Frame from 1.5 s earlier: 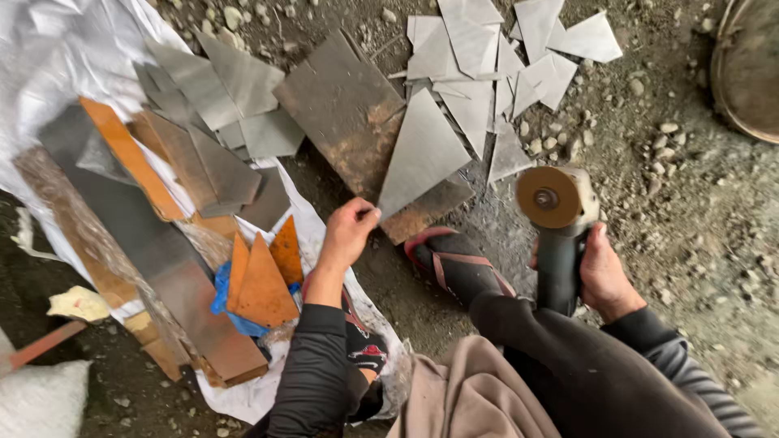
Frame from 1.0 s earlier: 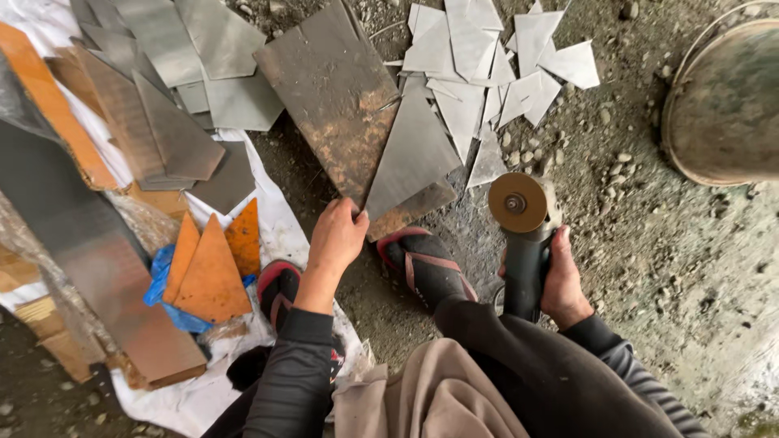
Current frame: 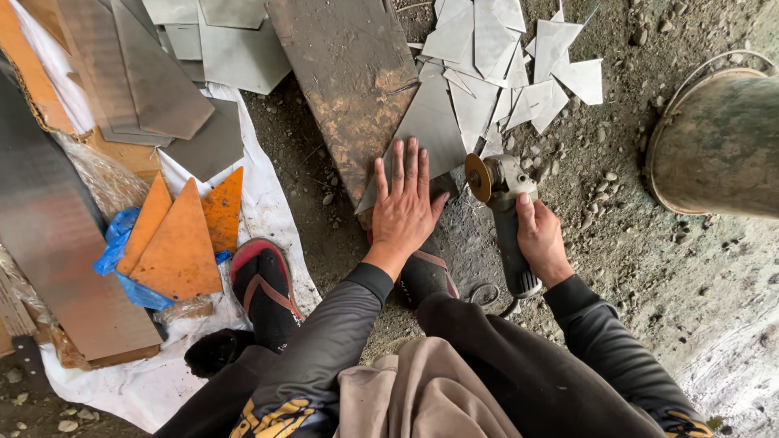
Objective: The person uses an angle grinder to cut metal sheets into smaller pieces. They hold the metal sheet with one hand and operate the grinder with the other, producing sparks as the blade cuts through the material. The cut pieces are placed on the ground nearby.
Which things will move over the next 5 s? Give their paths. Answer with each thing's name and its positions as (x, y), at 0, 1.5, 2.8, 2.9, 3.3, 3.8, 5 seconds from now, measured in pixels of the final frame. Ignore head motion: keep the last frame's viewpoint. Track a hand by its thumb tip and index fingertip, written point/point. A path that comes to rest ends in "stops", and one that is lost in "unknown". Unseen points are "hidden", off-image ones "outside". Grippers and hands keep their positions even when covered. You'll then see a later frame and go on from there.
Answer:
angle grinder: (509, 219) (509, 205) (507, 188) (507, 187) (505, 179) (504, 173) (512, 208)
left hand: (447, 195)/(421, 150) (427, 192)/(422, 150) stops
right hand: (526, 197)/(516, 215) (522, 185)/(514, 204) (519, 165)/(512, 183) (520, 164)/(510, 180) (519, 158)/(507, 172) (515, 150)/(505, 169) (524, 189)/(520, 209)

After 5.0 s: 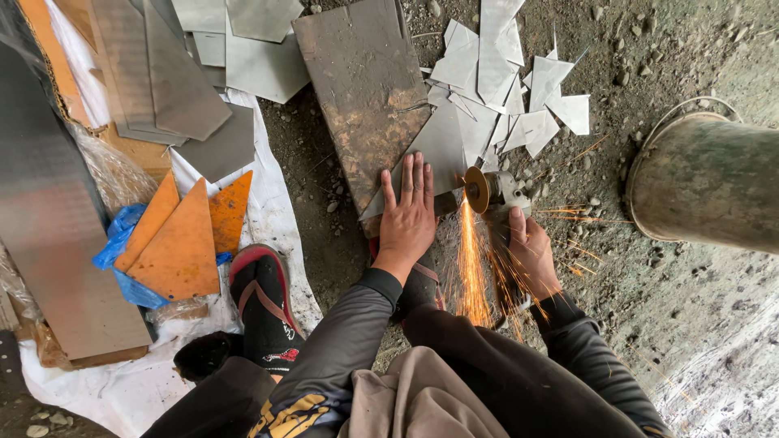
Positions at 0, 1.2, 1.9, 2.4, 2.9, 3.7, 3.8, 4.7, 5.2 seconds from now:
angle grinder: (503, 226) (502, 225) (501, 222) (502, 219) (503, 221) (507, 226) (504, 223) (499, 199) (501, 196)
left hand: (428, 204)/(425, 164) (427, 202)/(426, 163) (429, 203)/(426, 164) (428, 202)/(426, 163) (428, 202)/(427, 162) (436, 189)/(415, 145) stops
right hand: (515, 209)/(509, 228) (516, 207)/(507, 231) (516, 203)/(509, 228) (514, 201)/(512, 226) (516, 202)/(511, 223) (526, 206)/(508, 220) (522, 202)/(509, 221) (511, 177)/(509, 200) (510, 177)/(506, 195)

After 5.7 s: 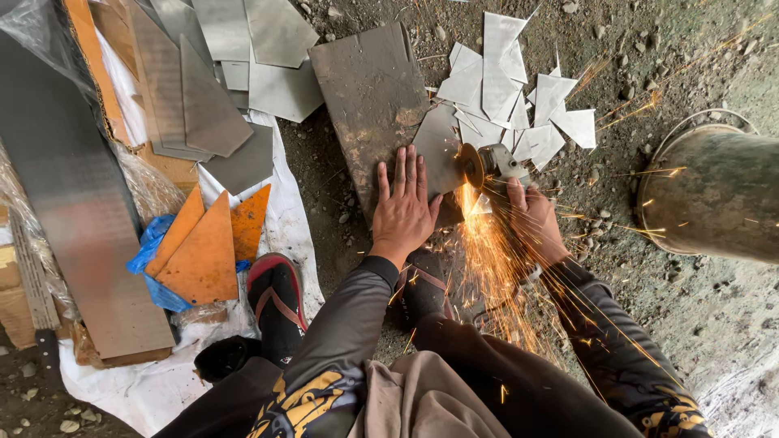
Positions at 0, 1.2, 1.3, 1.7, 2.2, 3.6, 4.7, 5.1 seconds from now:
angle grinder: (504, 201) (500, 194) (499, 189) (499, 190) (498, 202) (524, 248) (519, 257) (506, 238)
triangular steel sheet: (430, 158) (429, 159) (429, 157) (428, 156) hidden (411, 137) (420, 152) (415, 153)
right hand: (517, 183)/(507, 200) (510, 173)/(506, 193) (509, 169)/(506, 195) (508, 170)/(506, 191) (508, 177)/(510, 204) (546, 222)/(522, 233) (539, 233)/(516, 246) (520, 215)/(509, 233)

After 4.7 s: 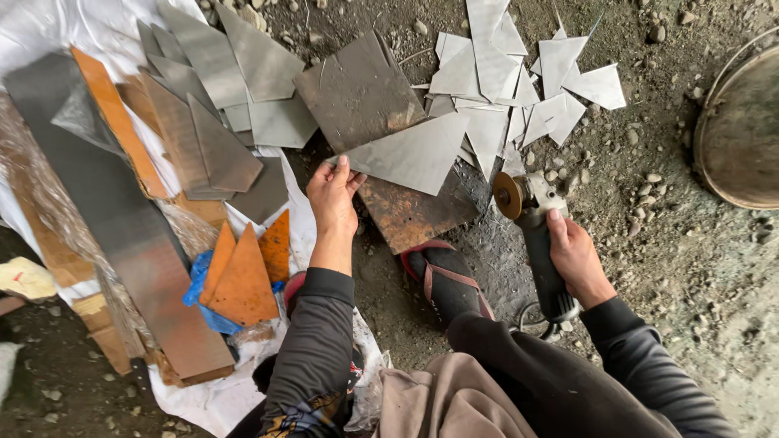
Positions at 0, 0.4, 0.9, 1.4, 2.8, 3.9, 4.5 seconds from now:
angle grinder: (540, 241) (520, 223) (508, 208) (507, 206) (510, 201) (507, 188) (503, 184)
right hand: (555, 212)/(538, 229) (528, 197)/(526, 217) (514, 183)/(522, 206) (510, 179)/(522, 204) (513, 174)/(527, 198) (510, 164)/(521, 194) (504, 162)/(505, 175)

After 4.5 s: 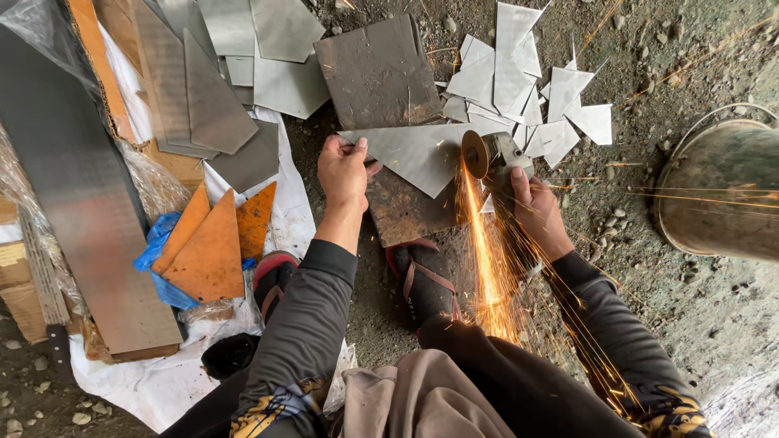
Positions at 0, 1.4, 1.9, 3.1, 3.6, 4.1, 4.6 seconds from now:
angle grinder: (506, 192) (505, 180) (502, 173) (510, 211) (507, 203) (506, 199) (506, 196)
left hand: (363, 139)/(358, 150) (365, 142)/(361, 149) (365, 143)/(361, 153) (425, 186)/(420, 154) stops
right hand: (515, 171)/(507, 184) (515, 156)/(514, 188) (514, 147)/(509, 170) (518, 187)/(517, 202) (516, 179)/(508, 195) (513, 172)/(508, 183) (513, 171)/(508, 189)

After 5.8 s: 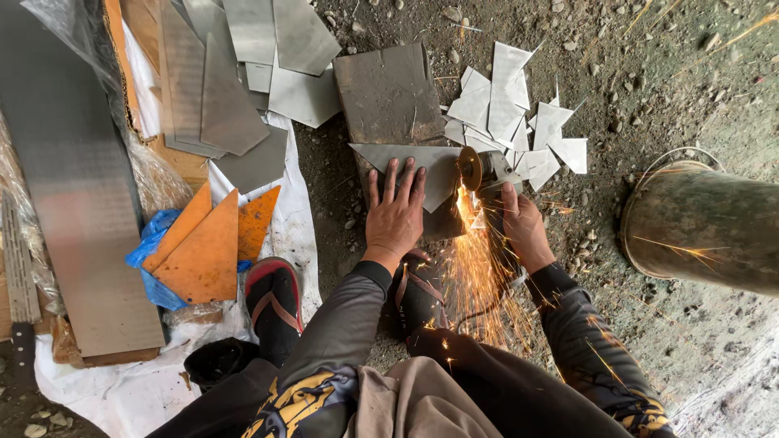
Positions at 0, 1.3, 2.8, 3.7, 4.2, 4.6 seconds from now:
angle grinder: (497, 208) (498, 205) (550, 215) (514, 248) stops
triangular steel sheet: (421, 168) (422, 169) (419, 176) (417, 175) (403, 161) (404, 194)
left hand: (422, 199)/(422, 170) (425, 201)/(425, 171) (410, 229)/(412, 190) (350, 141)/(351, 142) (430, 94)/(422, 85) (478, 160)/(484, 132)
right hand: (507, 186)/(500, 203) (510, 177)/(502, 197) (556, 181)/(554, 198) (548, 217)/(510, 233) (558, 225)/(518, 238) (552, 225)/(514, 234)

